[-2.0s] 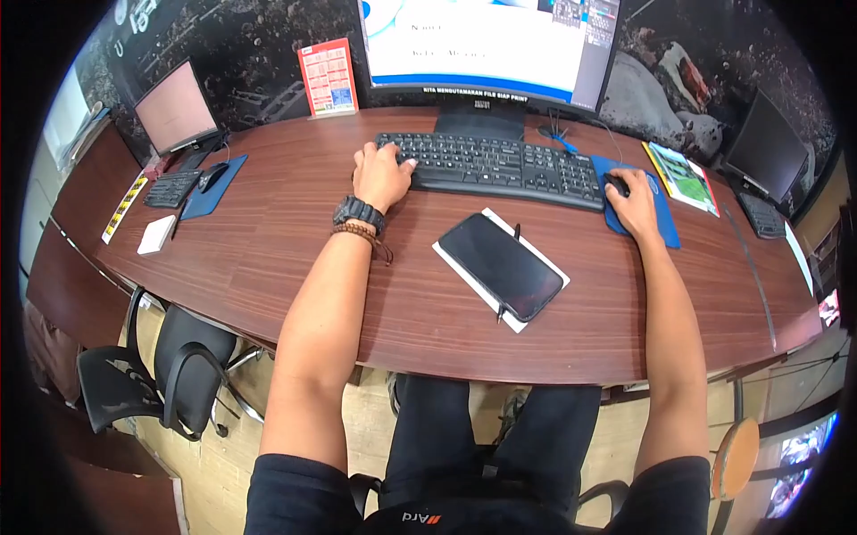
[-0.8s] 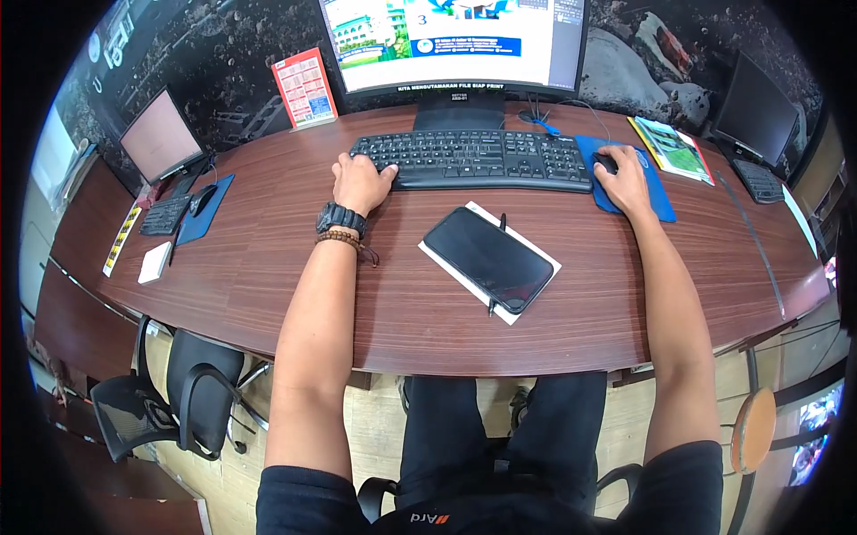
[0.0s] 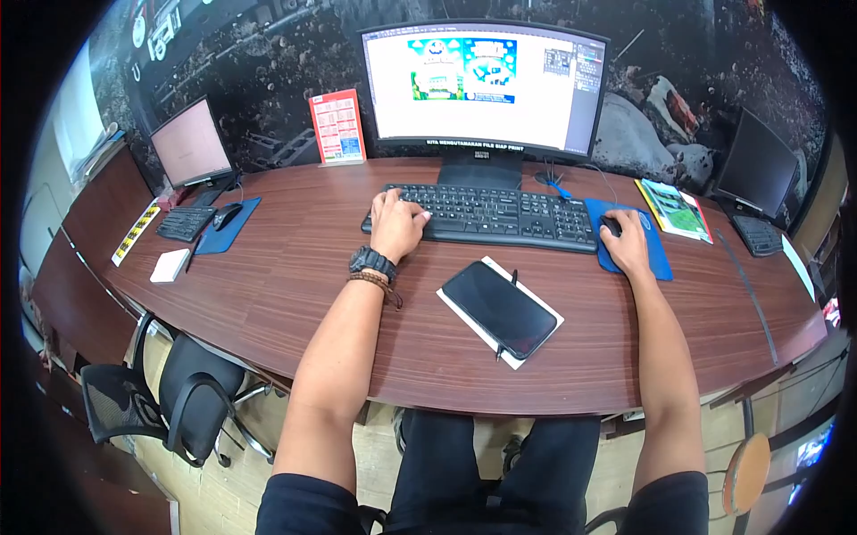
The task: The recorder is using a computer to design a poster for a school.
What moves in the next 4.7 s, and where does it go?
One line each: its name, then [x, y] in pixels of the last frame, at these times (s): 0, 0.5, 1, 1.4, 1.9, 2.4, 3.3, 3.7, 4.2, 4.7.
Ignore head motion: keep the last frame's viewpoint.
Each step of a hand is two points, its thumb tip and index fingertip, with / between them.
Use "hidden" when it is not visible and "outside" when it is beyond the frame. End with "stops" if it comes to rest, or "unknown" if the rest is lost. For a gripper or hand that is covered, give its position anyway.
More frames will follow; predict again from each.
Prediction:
left hand: [425, 216]/[419, 210] [431, 217]/[416, 207] [433, 214]/[417, 197] [434, 219]/[418, 204] [431, 218]/[408, 200] [431, 221]/[406, 202] [427, 212]/[399, 205] [432, 217]/[397, 194] [430, 218]/[399, 198] unknown

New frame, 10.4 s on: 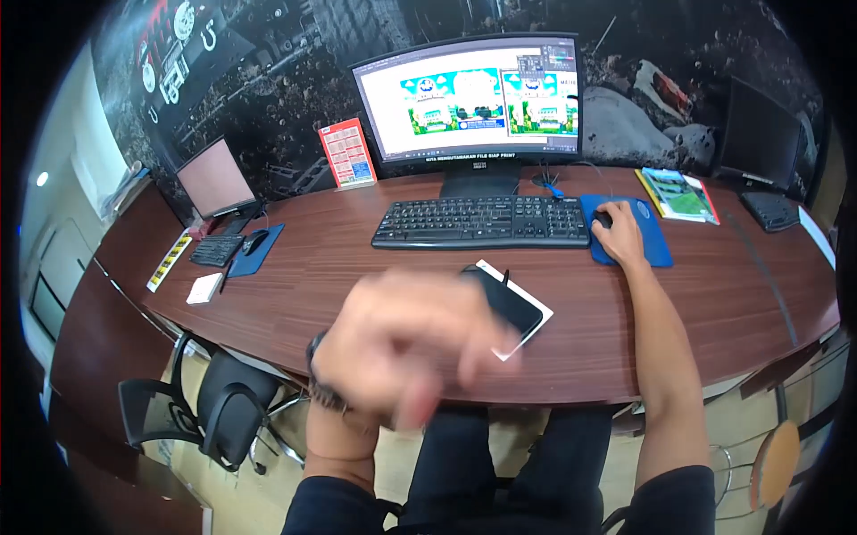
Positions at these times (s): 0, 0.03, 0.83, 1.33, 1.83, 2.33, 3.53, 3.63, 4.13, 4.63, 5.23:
left hand: [452, 334]/[496, 291] [395, 444]/[482, 382] unknown
right hand: [602, 226]/[606, 211] [604, 225]/[609, 210] [589, 216]/[596, 201] [583, 218]/[591, 201] [600, 223]/[602, 207] [608, 226]/[609, 213] [606, 224]/[609, 209] [604, 224]/[607, 209] [606, 226]/[608, 208] [610, 227]/[613, 207] [585, 221]/[590, 203]

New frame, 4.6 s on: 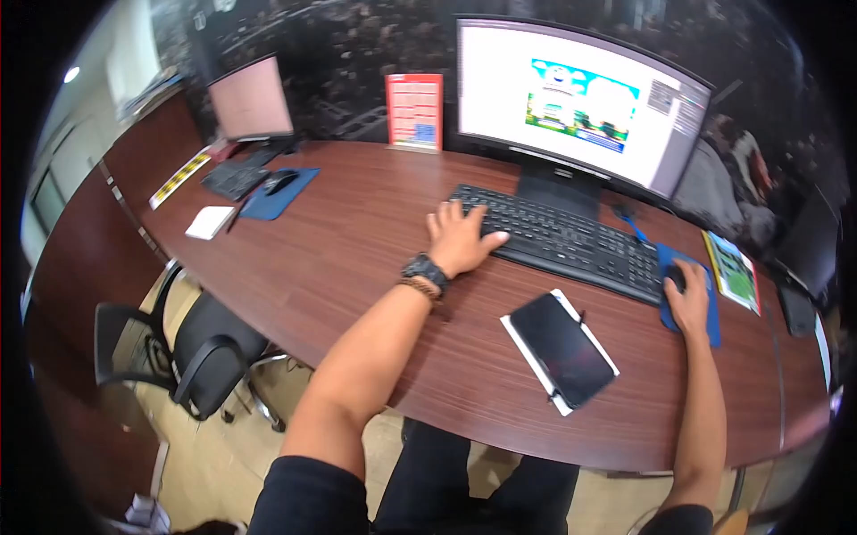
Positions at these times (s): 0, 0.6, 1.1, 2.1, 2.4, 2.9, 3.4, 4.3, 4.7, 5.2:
black wired computer mouse: [679, 278] [662, 266] [656, 264] [668, 275] stops
left hand: [498, 237]/[476, 208] [461, 219]/[452, 195] [447, 211]/[439, 190] [490, 238]/[467, 210] stops
right hand: [670, 283]/[677, 263] [648, 269]/[656, 251] [640, 270]/[653, 249] [661, 278]/[669, 259] stops

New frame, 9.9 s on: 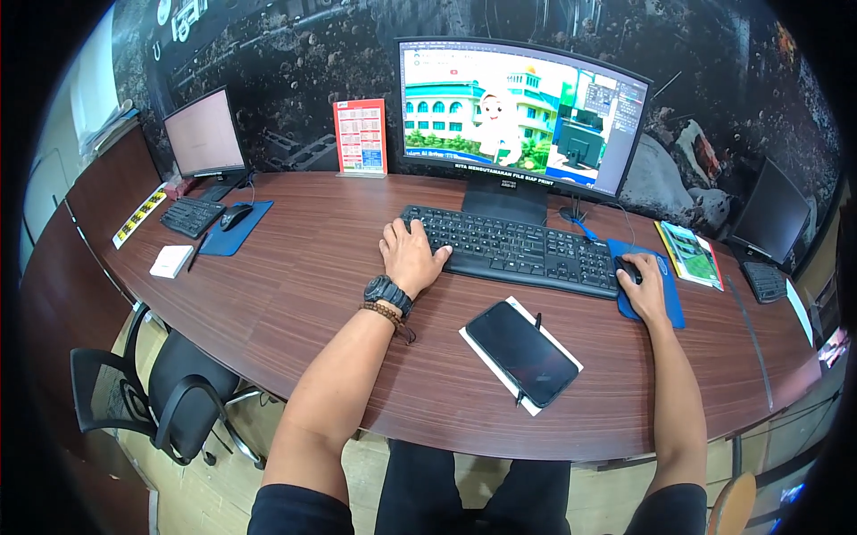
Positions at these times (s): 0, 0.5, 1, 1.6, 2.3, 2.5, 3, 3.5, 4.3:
right hand: [622, 274]/[627, 259] [626, 276]/[630, 261] [623, 274]/[628, 260] [582, 286]/[577, 273] [576, 292]/[570, 277] [575, 292]/[570, 277] [612, 269]/[612, 257] [623, 272]/[628, 258] [623, 270]/[630, 254]

